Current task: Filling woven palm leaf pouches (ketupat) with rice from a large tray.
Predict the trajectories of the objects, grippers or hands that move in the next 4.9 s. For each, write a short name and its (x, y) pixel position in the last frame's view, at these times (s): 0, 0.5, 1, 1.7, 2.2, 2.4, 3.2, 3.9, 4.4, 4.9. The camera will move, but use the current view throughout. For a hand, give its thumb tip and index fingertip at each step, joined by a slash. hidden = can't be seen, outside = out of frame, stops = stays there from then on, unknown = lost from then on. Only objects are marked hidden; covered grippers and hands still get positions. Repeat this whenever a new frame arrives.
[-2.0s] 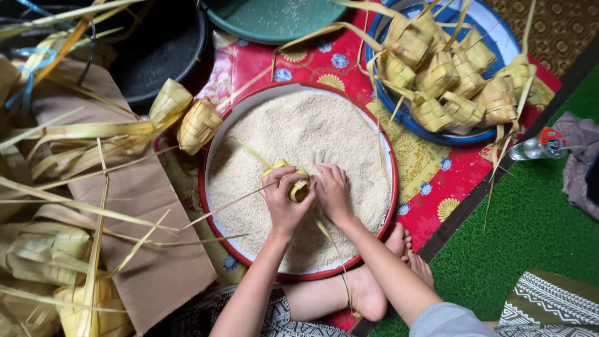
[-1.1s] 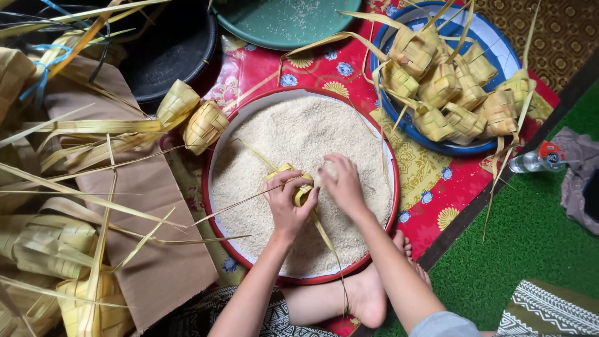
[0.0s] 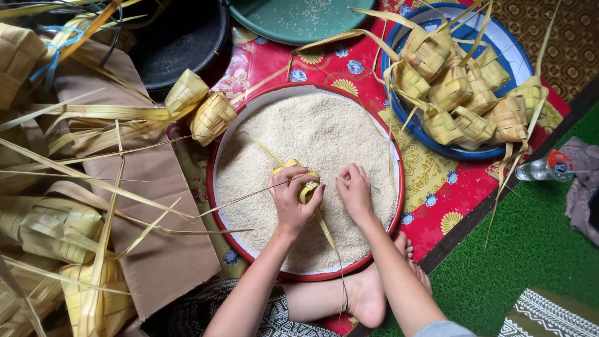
right hand: (338, 181)/(341, 178) (326, 171)/(333, 159) (346, 143)/(348, 159) (323, 186)/(327, 175) (327, 146)/(327, 162) (323, 161)/(328, 149) (326, 154)/(326, 171) (339, 158)/(334, 173) (336, 166)/(341, 153) (345, 159)/(340, 172)

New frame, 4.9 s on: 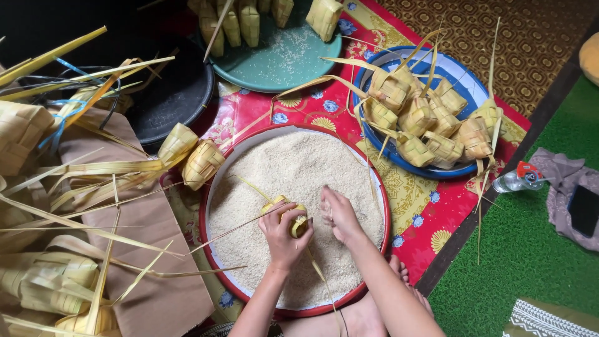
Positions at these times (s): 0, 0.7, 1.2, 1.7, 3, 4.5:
right hand: (325, 188)/(323, 201) (323, 203)/(319, 196) (330, 185)/(327, 199) (310, 223)/(313, 200) (322, 202)/(320, 214) (313, 178)/(311, 192)

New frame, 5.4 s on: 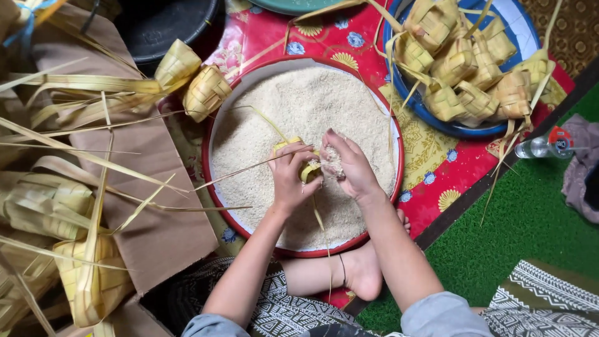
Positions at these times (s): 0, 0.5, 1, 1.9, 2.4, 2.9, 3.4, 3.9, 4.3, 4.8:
left hand: (324, 176)/(317, 160) (315, 166)/(307, 156) (310, 160)/(299, 152) (330, 171)/(320, 157) (329, 173)/(319, 155) (314, 164)/(303, 149) (311, 164)/(303, 149) (311, 164)/(302, 151) (310, 171)/(298, 157) (323, 179)/(309, 163)
right hand: (330, 130)/(325, 146) (323, 209)/(326, 155) (321, 187)/(322, 159) (333, 147)/(332, 157) (326, 123)/(322, 135) (337, 162)/(334, 158) (311, 225)/(313, 227) (339, 249)/(336, 253) (352, 243)/(360, 207) (316, 183)/(319, 158)

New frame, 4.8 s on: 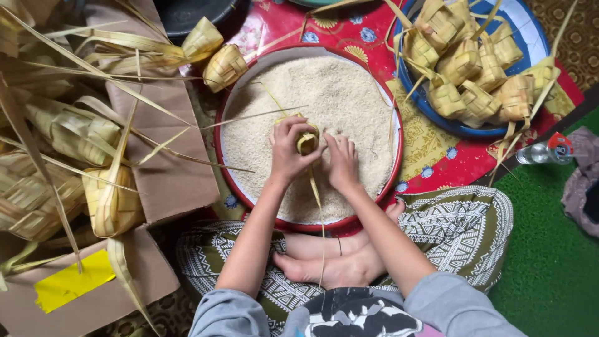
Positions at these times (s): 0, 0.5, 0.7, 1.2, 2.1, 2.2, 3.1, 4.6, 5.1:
right hand: (319, 158)/(324, 135) (324, 94)/(319, 110) (325, 120)/(330, 122) (334, 141)/(337, 143) (322, 164)/(328, 151) (327, 160)/(331, 150) (328, 144)/(334, 128) (330, 135)/(335, 125) (331, 135)/(338, 128)

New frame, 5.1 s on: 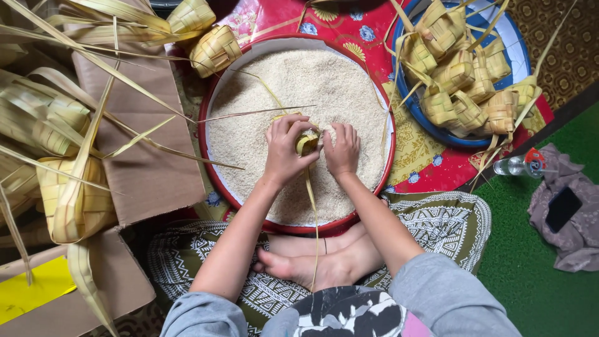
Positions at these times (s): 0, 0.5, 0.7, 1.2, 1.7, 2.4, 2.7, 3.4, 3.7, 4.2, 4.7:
left hand: (319, 149)/(314, 130) (320, 150)/(315, 130) (320, 150)/(315, 131) (320, 150)/(316, 132) (319, 151)/(317, 131) (320, 149)/(318, 130) (320, 148)/(317, 131) (323, 148)/(318, 131) (321, 147)/(317, 126) (324, 144)/(318, 129) (336, 154)/(320, 136)
right hand: (323, 133)/(331, 127) (370, 126)/(364, 122) (392, 113)/(394, 109) (387, 131)/(402, 120) (388, 133)/(391, 139) (379, 136)/(390, 141) (382, 133)/(389, 139) stops

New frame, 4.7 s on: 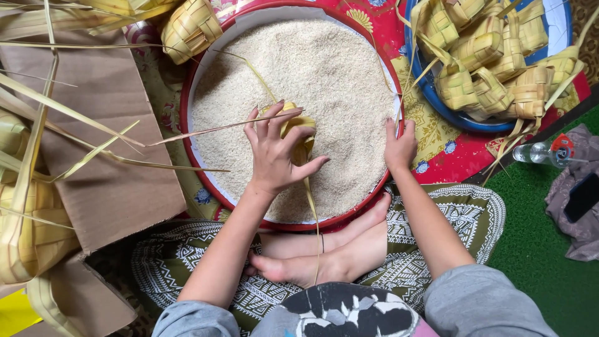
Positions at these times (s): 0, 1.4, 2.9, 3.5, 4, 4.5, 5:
woven palm leaf pouch (ketupat): (293, 131) (300, 141) hidden (319, 141) (304, 116) (309, 120) (315, 129)
left hand: (329, 157)/(310, 135) (334, 135)/(310, 122) unknown
right hand: (389, 120)/(397, 127) (353, 198)/(345, 190) (354, 183)/(352, 170) (336, 122)/(337, 111) (326, 110)/(334, 88) (323, 105)/(324, 103) (331, 116)/(345, 91)

